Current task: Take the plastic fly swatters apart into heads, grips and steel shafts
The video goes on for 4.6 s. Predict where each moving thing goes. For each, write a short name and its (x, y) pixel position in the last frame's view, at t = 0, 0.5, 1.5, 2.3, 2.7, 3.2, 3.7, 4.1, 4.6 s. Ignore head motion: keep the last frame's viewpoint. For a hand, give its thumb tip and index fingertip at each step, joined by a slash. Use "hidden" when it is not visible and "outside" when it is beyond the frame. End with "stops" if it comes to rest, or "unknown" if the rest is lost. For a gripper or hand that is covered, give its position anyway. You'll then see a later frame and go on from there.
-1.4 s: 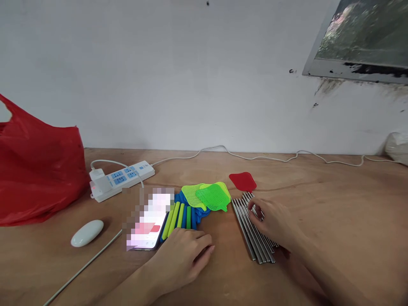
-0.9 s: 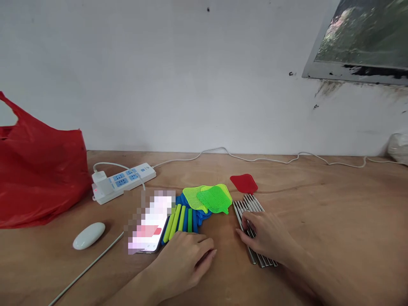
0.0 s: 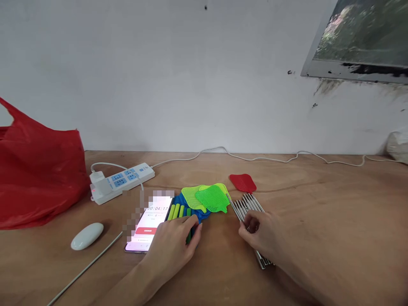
telescopic steel shaft: (241, 221) (249, 216) (268, 237) (227, 229) (230, 225) (235, 230) (236, 226) (234, 224) (226, 225)
left hand: (197, 224)/(194, 235) (199, 226)/(193, 240) (203, 234)/(200, 246) (211, 240)/(210, 249) (208, 237)/(204, 249) (213, 240)/(206, 255) (208, 238)/(203, 251) (201, 235)/(196, 252) (196, 231)/(190, 246)
right hand: (241, 224)/(248, 233) (249, 203)/(244, 213) (252, 200)/(249, 210) (237, 223)/(237, 224) (244, 215)/(246, 218) (243, 216)/(253, 235) (253, 206)/(264, 228) (265, 199)/(275, 225) (272, 202)/(270, 224)

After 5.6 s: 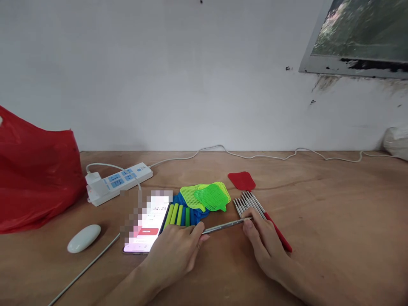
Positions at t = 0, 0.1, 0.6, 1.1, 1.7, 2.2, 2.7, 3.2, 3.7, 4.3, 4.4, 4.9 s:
telescopic steel shaft: (215, 228) (215, 224) (207, 215) (207, 215) (202, 221) (205, 225) (203, 222) (204, 225) (208, 230) stops
green swatter head: (211, 197) (211, 197) (211, 197) (211, 197) (211, 197) (211, 197) (212, 197) (238, 191) (252, 187) (253, 197) stops
left hand: (201, 233)/(197, 243) (203, 230)/(197, 241) (197, 221)/(190, 234) (197, 222)/(189, 233) (199, 224)/(190, 235) (202, 227)/(197, 240) (200, 225)/(193, 237) (202, 228)/(195, 242) (205, 233)/(198, 247) stops
right hand: (246, 218)/(241, 225) (243, 221)/(235, 213) (249, 214)/(239, 199) (246, 217)/(237, 200) (233, 243)/(221, 211) (244, 218)/(231, 209) (232, 228)/(217, 215) (254, 201)/(253, 196) (248, 201)/(249, 201) (240, 211)/(238, 204) (240, 211)/(239, 206) (238, 213)/(235, 210)

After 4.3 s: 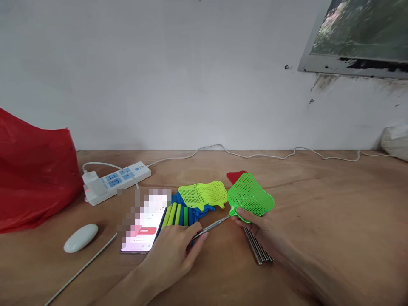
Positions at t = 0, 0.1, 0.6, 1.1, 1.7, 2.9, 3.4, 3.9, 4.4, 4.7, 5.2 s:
telescopic steel shaft: (207, 229) (206, 229) (206, 229) (205, 231) (229, 217) (229, 221) (229, 216) (223, 220) (224, 220) (227, 221) (257, 211)
green swatter head: (251, 196) (252, 196) (251, 198) (250, 200) (275, 191) (272, 188) (272, 190) (270, 190) (267, 190) (267, 188) (243, 163)
green swatter grip: (186, 217) (186, 217) (186, 217) (186, 217) (185, 229) (183, 243) (198, 237) (195, 239) (202, 239) (206, 239) (269, 251)
left hand: (204, 233)/(197, 246) (204, 233)/(197, 246) (204, 233)/(198, 246) (207, 232)/(199, 247) (188, 215)/(180, 225) (192, 218)/(189, 216) (210, 238)/(207, 234) (209, 235)/(207, 238) (211, 237)/(210, 239) (210, 240)/(208, 248) (208, 234)/(208, 244)
right hand: (238, 210)/(237, 204) (238, 210)/(237, 205) (236, 212)/(233, 210) (234, 213)/(230, 214) (261, 194)/(257, 197) (259, 193)/(255, 197) (260, 191)/(255, 192) (246, 199)/(243, 199) (247, 200)/(241, 200) (248, 199)/(242, 202) (249, 195)/(240, 202)

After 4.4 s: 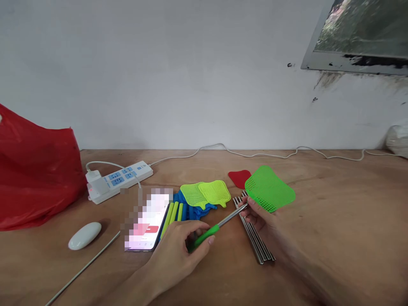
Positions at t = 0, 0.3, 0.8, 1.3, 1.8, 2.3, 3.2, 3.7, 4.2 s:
telescopic steel shaft: (226, 219) (230, 220) (259, 212) (260, 195) (258, 197) (259, 196) (259, 202) (259, 200) (261, 198)
green swatter head: (269, 189) (270, 187) (245, 162) (245, 171) (242, 179) stops
green swatter grip: (205, 237) (208, 238) (271, 248) hidden hidden hidden (284, 231) (287, 236) hidden
left hand: (213, 236)/(212, 237) (212, 239)/(209, 246) (210, 232)/(210, 242) (209, 239)/(208, 250) (208, 240)/(208, 252) (208, 240)/(208, 251) (209, 241)/(208, 252) (208, 241)/(207, 252) (204, 233)/(200, 245)
right hand: (249, 199)/(243, 199) (250, 198)/(244, 201) (251, 194)/(242, 201) (262, 197)/(258, 191) (264, 202)/(256, 198) (262, 199)/(254, 190) (260, 202)/(254, 198) (259, 199)/(256, 197) (237, 225)/(246, 229)

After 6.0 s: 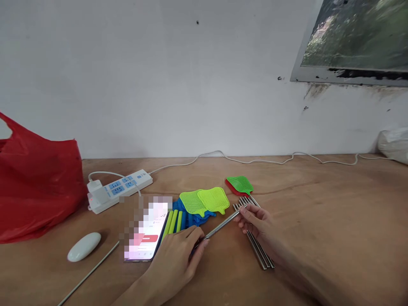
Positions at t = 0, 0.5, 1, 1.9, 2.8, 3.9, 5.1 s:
telescopic steel shaft: (221, 225) (223, 229) (227, 228) (231, 225) (231, 226) (227, 234) (220, 249)
left hand: (205, 239)/(203, 249) (207, 243)/(204, 252) (209, 247)/(203, 262) (208, 248)/(198, 267) (209, 243)/(190, 272) (212, 250)/(189, 269) (212, 256)/(206, 266)
right hand: (240, 208)/(239, 214) (240, 210)/(240, 216) (244, 209)/(244, 215) (252, 201)/(252, 207) (245, 210)/(244, 215) (257, 201)/(247, 204) (230, 241)/(240, 260)

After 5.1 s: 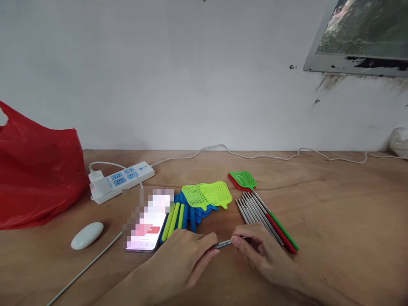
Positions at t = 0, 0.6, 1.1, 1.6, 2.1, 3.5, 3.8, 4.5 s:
telescopic steel shaft: (223, 244) (216, 250) (217, 256) (214, 257) (215, 260) (208, 262) (207, 263) (204, 258)
left hand: (213, 250)/(208, 259) (206, 253)/(206, 262) (209, 257)/(205, 268) (203, 257)/(199, 268) (202, 259)/(198, 273) (191, 261)/(186, 278) (193, 263)/(188, 277) (191, 258)/(185, 267)
right hand: (232, 237)/(242, 255) (230, 254)/(233, 264) (230, 261)/(232, 272) (235, 262)/(239, 274) (235, 261)/(237, 273) (250, 261)/(252, 276) (246, 266)/(249, 278) (247, 265)/(240, 252)

